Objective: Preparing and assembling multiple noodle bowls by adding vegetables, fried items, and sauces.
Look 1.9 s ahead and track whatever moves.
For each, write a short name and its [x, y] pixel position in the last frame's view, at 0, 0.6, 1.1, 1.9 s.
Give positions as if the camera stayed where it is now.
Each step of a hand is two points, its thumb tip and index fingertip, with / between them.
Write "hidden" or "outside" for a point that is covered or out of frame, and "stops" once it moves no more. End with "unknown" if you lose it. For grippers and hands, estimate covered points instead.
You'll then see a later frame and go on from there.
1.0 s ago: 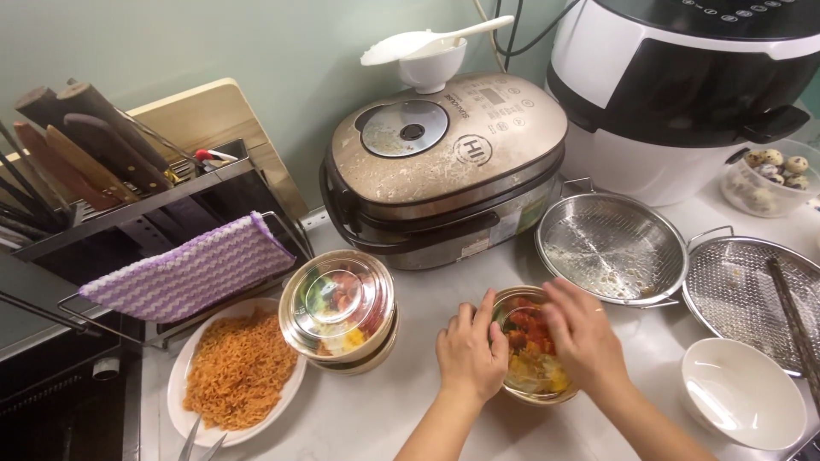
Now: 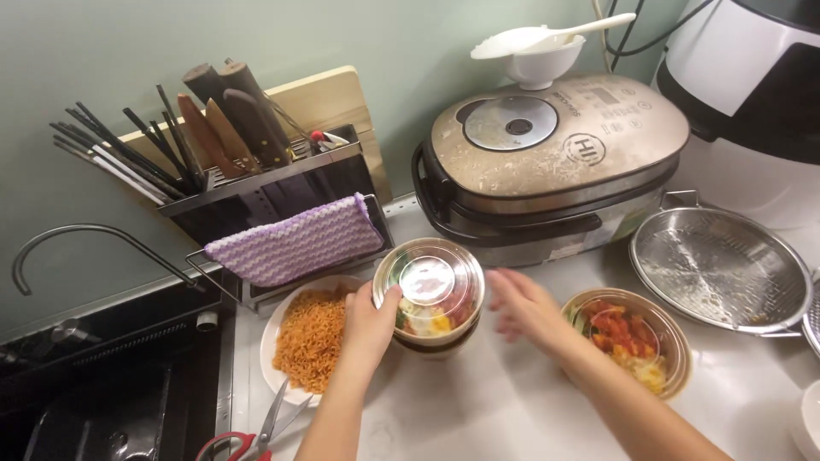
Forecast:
lidded paper noodle bowl: [429, 292] [512, 416] [509, 417] [531, 451]
lidded paper noodle bowl: [434, 338] [434, 338] [451, 310] [487, 316]
lidded paper noodle bowl: [625, 343] [625, 343] [620, 354] [607, 340]
left hand: [390, 287]/[369, 277] [452, 401]/[447, 394] [434, 322]/[399, 310] [485, 408]/[474, 399]
right hand: [500, 277]/[498, 274] [551, 418]/[553, 399] [660, 369]/[678, 384] [649, 355]/[644, 352]

